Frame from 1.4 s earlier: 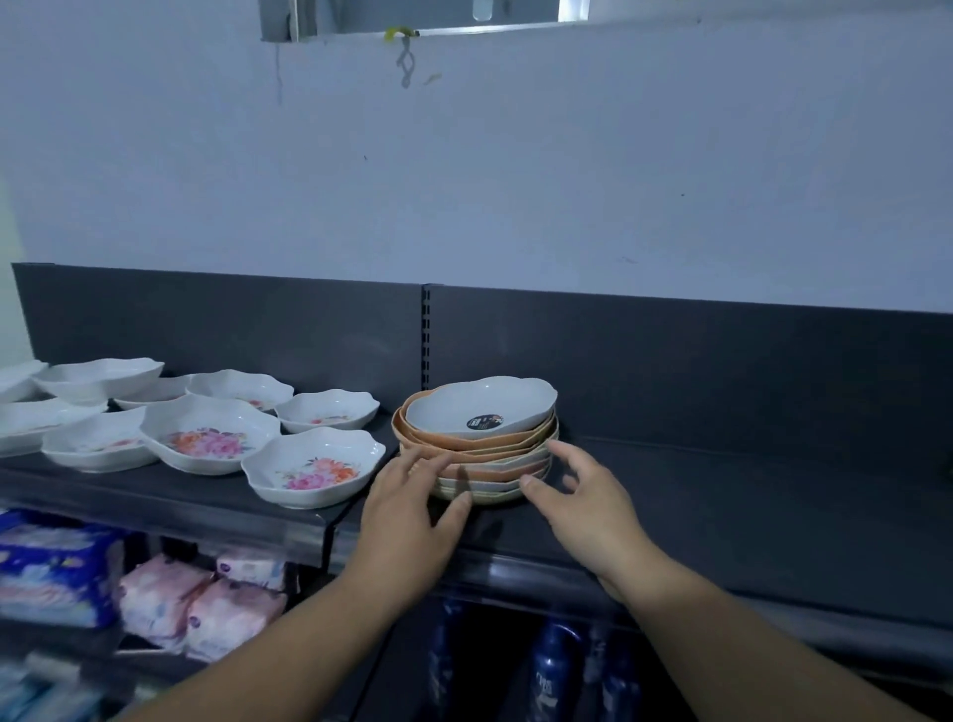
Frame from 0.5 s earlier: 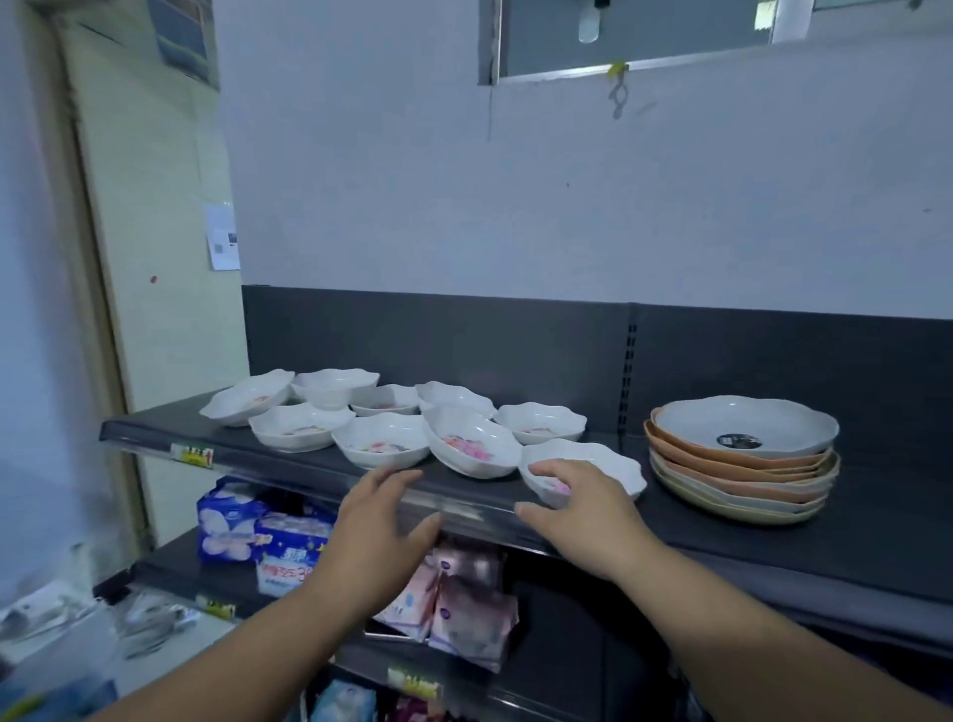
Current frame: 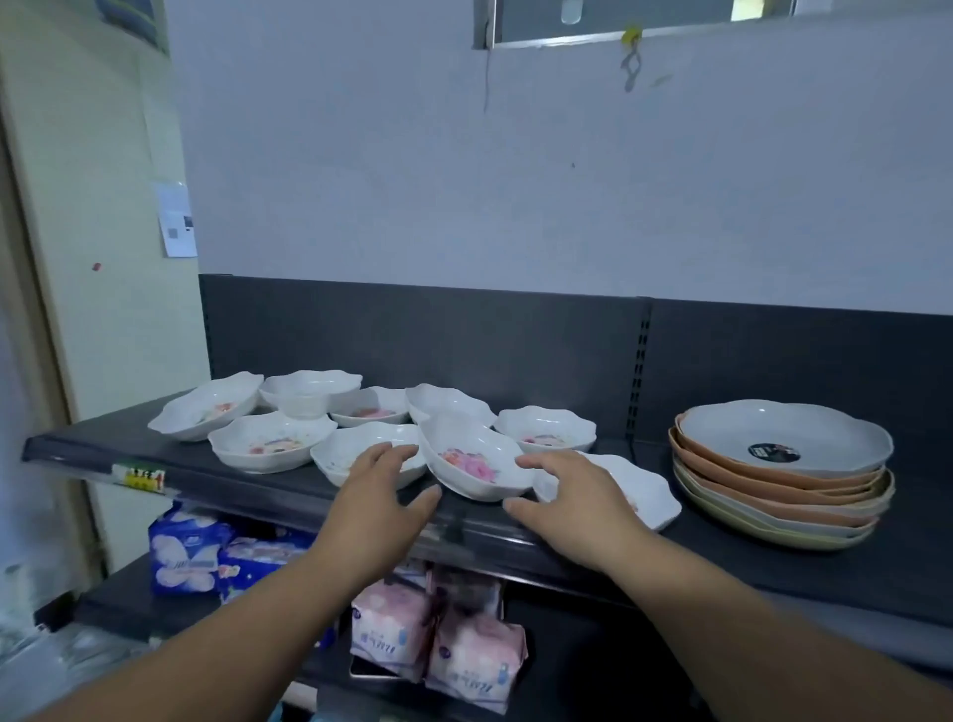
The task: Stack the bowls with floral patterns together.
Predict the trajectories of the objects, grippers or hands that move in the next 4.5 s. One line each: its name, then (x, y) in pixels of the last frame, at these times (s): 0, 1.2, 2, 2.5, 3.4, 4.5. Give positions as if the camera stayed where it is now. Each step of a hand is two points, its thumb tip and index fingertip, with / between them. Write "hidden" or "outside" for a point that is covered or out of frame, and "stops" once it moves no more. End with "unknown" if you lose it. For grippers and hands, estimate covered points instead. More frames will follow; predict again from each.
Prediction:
white scalloped bowl with pink flowers: (618, 490) (590, 496) (595, 527) (576, 532) stops
white scalloped bowl with pink flowers: (474, 457) (505, 415) (596, 480) (585, 493) (590, 518) (590, 518)
white scalloped bowl with multicolored flowers: (450, 405) (450, 405) (450, 405) (450, 405) (455, 411) (542, 410)
left hand: (437, 484)/(414, 440) (449, 394)/(461, 385) (534, 433)/(543, 417) (523, 442)/(539, 432) (468, 439)/(460, 442) (505, 458)/(498, 447)
right hand: (508, 497)/(514, 450) (572, 472)/(604, 436) (667, 484)/(663, 457) (629, 483)/(633, 457) (540, 435)/(543, 413) (605, 430)/(619, 404)

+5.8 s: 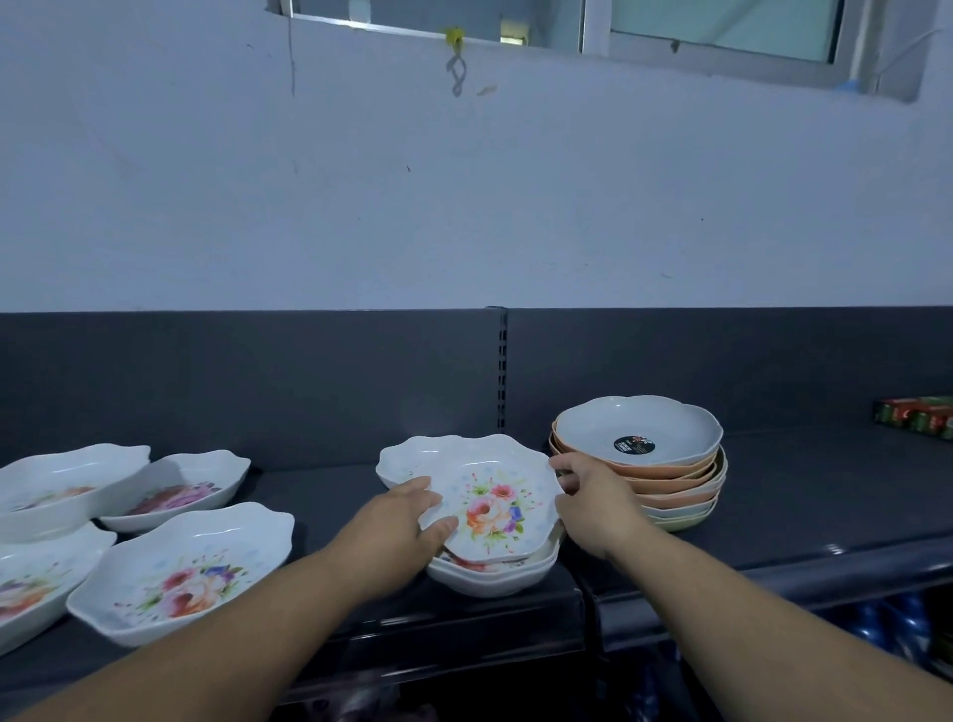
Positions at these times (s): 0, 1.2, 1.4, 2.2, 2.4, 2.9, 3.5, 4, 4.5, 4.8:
white scalloped bowl with pink flowers: (493, 582) (493, 582) (493, 582) (493, 582) (493, 582) (493, 582) (493, 582) (459, 587) (392, 593) (354, 595)
white scalloped bowl with pink flowers: (493, 567) (493, 567) (493, 567) (493, 567) (493, 567) (493, 567) (493, 567) (455, 574) (391, 582) (354, 584)
white scalloped bowl with multicolored flowers: (493, 503) (486, 532) (486, 532) (486, 532) (486, 532) (486, 532) (486, 532) (467, 570) (392, 572) (354, 574)
white scalloped bowl with multicolored flowers: (182, 573) (182, 573) (146, 585) (226, 517) (319, 479) (478, 477) (502, 512) (468, 507) (390, 508) (353, 505)
left hand: (454, 516)/(444, 486) (210, 507)/(217, 474) (170, 553)/(178, 509) (225, 528)/(222, 477) (295, 492)/(282, 451) (434, 489)/(410, 451) (433, 518)/(414, 477) (379, 516)/(369, 463) (309, 513)/(300, 459) (291, 504)/(276, 454)
right hand: (564, 497)/(549, 460) (329, 505)/(336, 468) (262, 535)/(301, 496) (356, 499)/(358, 451) (434, 471)/(428, 425) (561, 473)/(538, 429) (559, 503)/(546, 487) (521, 516)/(511, 471) (455, 513)/(448, 470) (427, 519)/(415, 488)

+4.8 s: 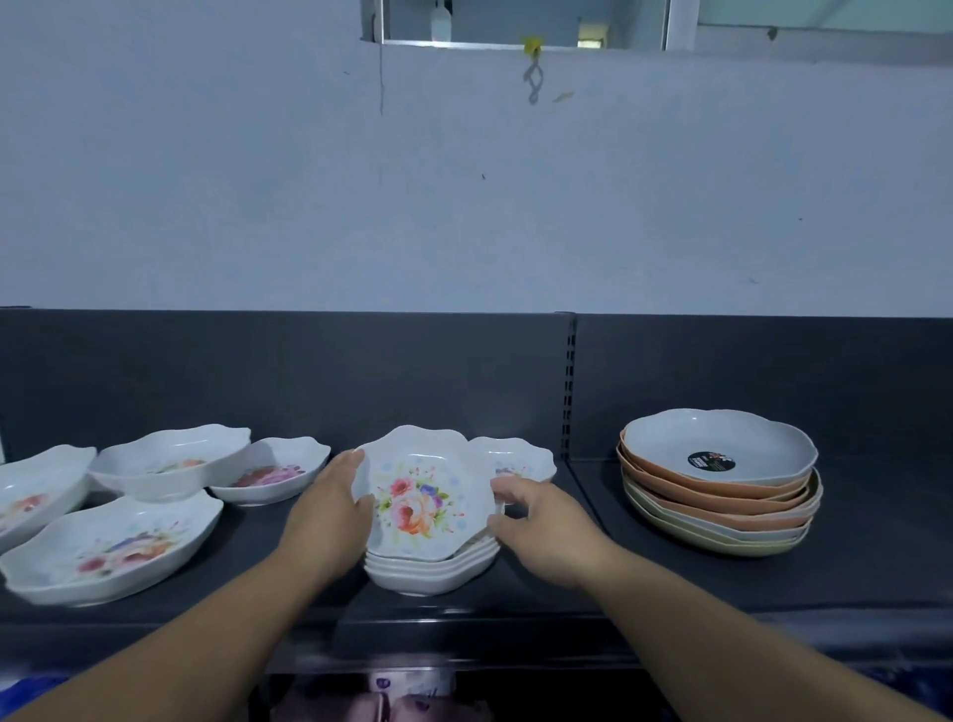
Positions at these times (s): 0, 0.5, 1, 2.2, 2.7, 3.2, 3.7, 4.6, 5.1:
white scalloped bowl with pink flowers: (429, 582) (429, 582) (429, 582) (429, 582) (429, 582) (461, 549) (461, 545) hidden hidden
white scalloped bowl with pink flowers: (429, 572) (429, 572) (429, 572) (429, 572) (429, 572) (464, 541) (461, 535) hidden hidden
white scalloped bowl with multicolored flowers: (429, 563) (429, 563) (429, 563) (429, 563) (429, 563) (469, 532) (466, 526) hidden hidden
white scalloped bowl with multicolored flowers: (423, 494) (393, 495) (400, 527) (400, 527) (400, 527) (474, 517) (466, 512) hidden hidden
white scalloped bowl with multicolored flowers: (512, 462) (512, 462) (491, 465) (418, 483) (428, 497) (451, 472) (452, 468) (458, 481) (458, 481)
white scalloped bowl with multicolored flowers: (170, 460) (170, 460) (170, 460) (170, 460) (170, 460) (170, 460) (170, 460) (172, 456) (204, 450)
left hand: (367, 489)/(355, 442) (361, 485)/(344, 444) (358, 459)/(349, 424) (361, 426)/(366, 457) (383, 450)/(385, 488) (462, 503)/(444, 482) (446, 506)/(432, 469) (152, 493)/(162, 456) (178, 470)/(183, 465)
right hand: (490, 516)/(480, 485) (468, 507)/(462, 472) (517, 478)/(530, 452) (435, 502)/(467, 485) (447, 533)/(473, 497) (493, 501)/(504, 474) (513, 477)/(484, 442) (203, 509)/(207, 486) (258, 494)/(246, 478)

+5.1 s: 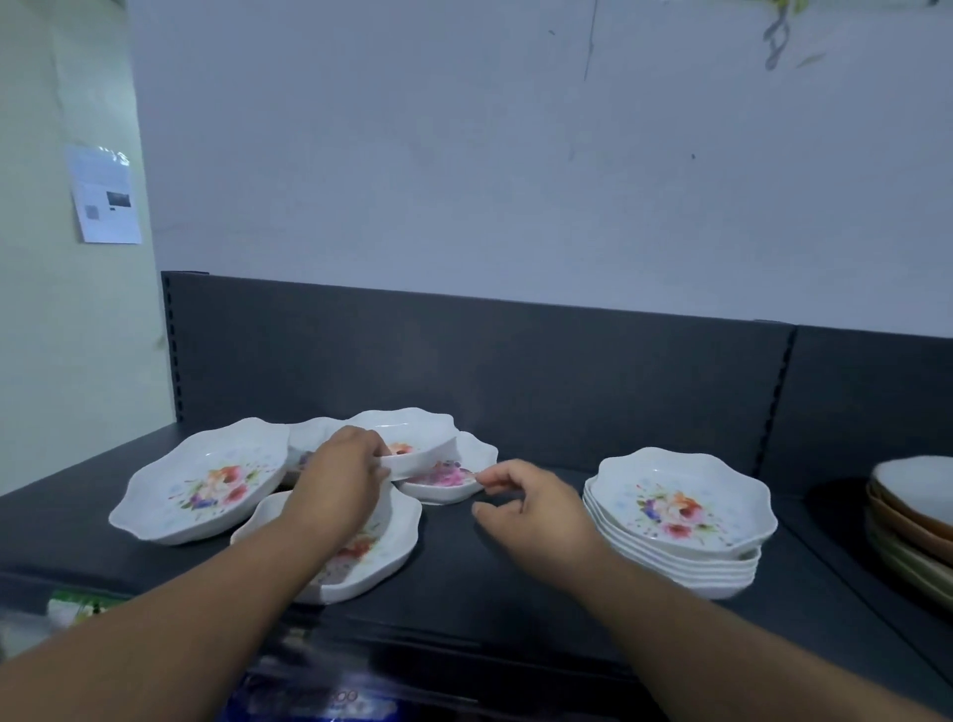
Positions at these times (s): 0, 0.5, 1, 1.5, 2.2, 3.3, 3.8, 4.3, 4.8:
white scalloped bowl with multicolored flowers: (392, 441) (576, 404) (710, 475) (685, 499) (673, 521) stops
white scalloped bowl with multicolored flowers: (350, 546) (350, 546) (350, 546) (350, 546) (350, 546) (358, 528) (557, 422) (674, 457) (675, 470)
left hand: (379, 462)/(382, 457) (559, 455)/(562, 451) (707, 525)/(718, 534) (699, 535)/(671, 533) (553, 489)/(558, 472) (279, 495)/(279, 467) (518, 434)/(493, 400) (665, 477)/(619, 432) (677, 485)/(614, 445)
right hand: (480, 505)/(476, 487) (647, 403)/(650, 384) (797, 470)/(761, 468) (753, 473)/(762, 454) (641, 399)/(649, 380) (441, 518)/(419, 504) (648, 421)/(621, 386) (743, 454)/(719, 434) (735, 477)/(716, 455)

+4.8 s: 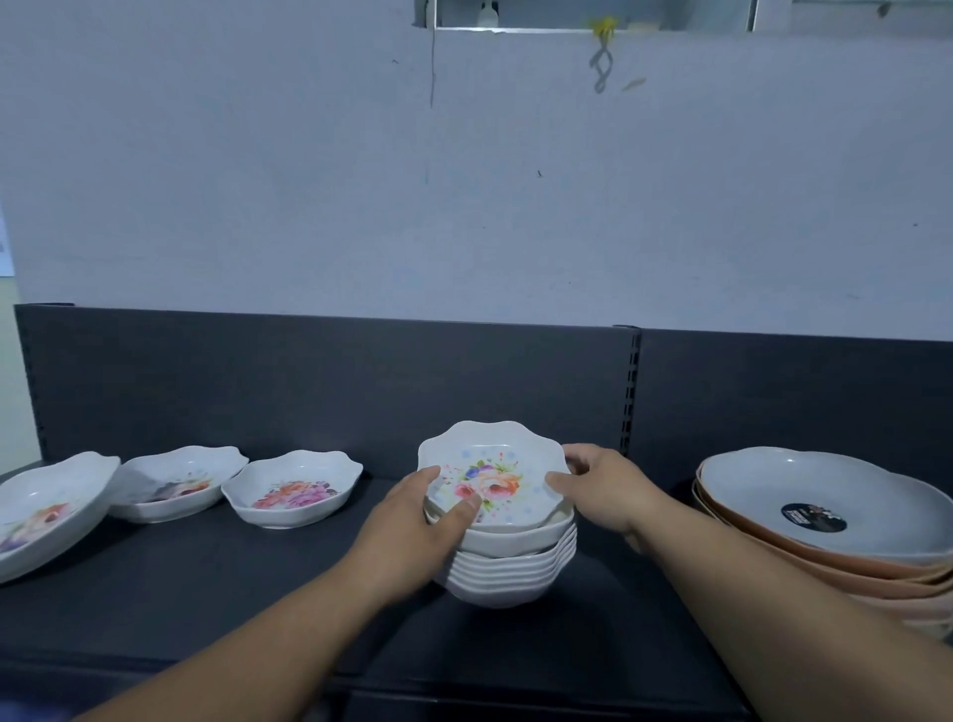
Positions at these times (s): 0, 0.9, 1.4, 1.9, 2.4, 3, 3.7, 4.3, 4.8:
white scalloped bowl with multicolored flowers: (48, 514) (48, 514) (55, 513) (108, 462) (315, 414) (511, 459) (506, 467) (491, 497) (491, 497)
left hand: (476, 492)/(438, 455) (264, 506)/(244, 462) (11, 563)/(17, 550) (49, 538)/(62, 523) (279, 487)/(297, 472) (479, 488)/(477, 448) (489, 497)/(469, 464) (417, 503)/(391, 458) (156, 487)/(149, 455)
right hand: (550, 479)/(545, 459) (336, 437)/(338, 408) (143, 539)/(159, 511) (165, 493)/(187, 472) (369, 442)/(382, 374) (578, 458)/(562, 437) (575, 446)/(581, 446) (500, 383)/(500, 365) (269, 428)/(285, 412)

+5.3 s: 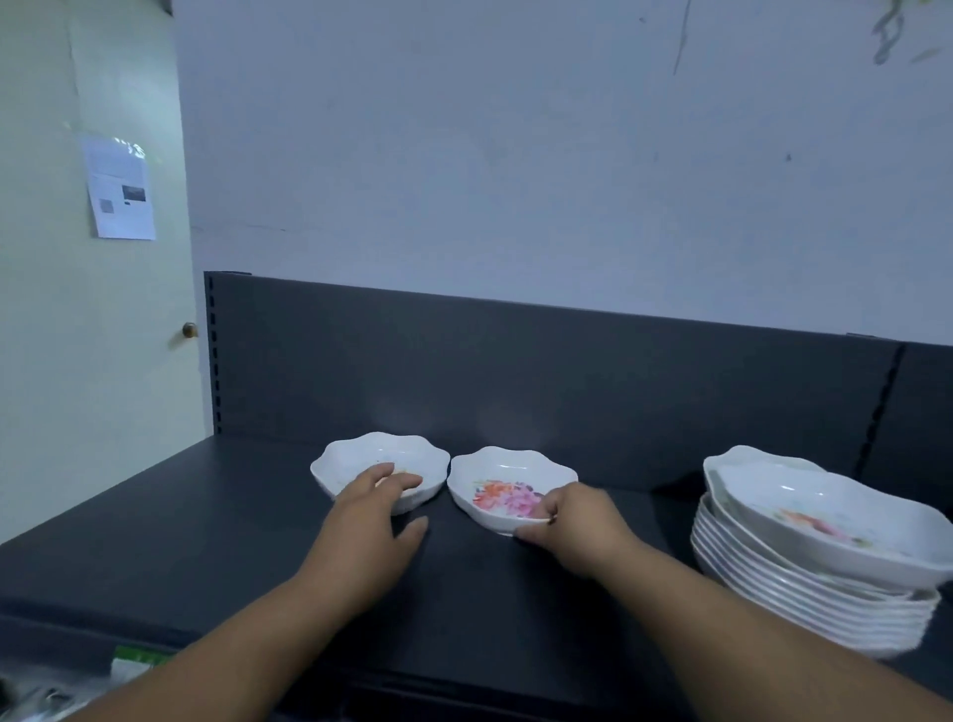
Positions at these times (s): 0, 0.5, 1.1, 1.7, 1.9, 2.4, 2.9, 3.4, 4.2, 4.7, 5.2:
white scalloped bowl with pink flowers: (511, 488) (571, 410) (745, 452) (777, 474) (773, 478) (822, 502) stops
white scalloped bowl with multicolored flowers: (380, 470) (380, 470) (380, 470) (380, 470) (380, 470) (380, 470) (380, 470) (380, 473) (428, 457) (647, 411) (859, 443)
left hand: (424, 513)/(420, 467) (570, 440)/(531, 378) (771, 421)/(700, 421) (792, 483)/(754, 460) (782, 479)/(745, 455) (586, 436)/(545, 412) (338, 471)/(309, 439) (354, 479)/(329, 468) (393, 477)/(366, 436) (609, 427)/(565, 375) (819, 437)/(769, 393)
right hand: (517, 529)/(542, 541) (602, 434)/(624, 461) (829, 498)/(849, 514) (869, 515)/(872, 531) (846, 482)/(840, 489) (688, 414)/(671, 403) (454, 474)/(453, 447) (410, 506)/(422, 450) (426, 506)/(469, 425) (673, 441)/(698, 363) outside/(930, 441)

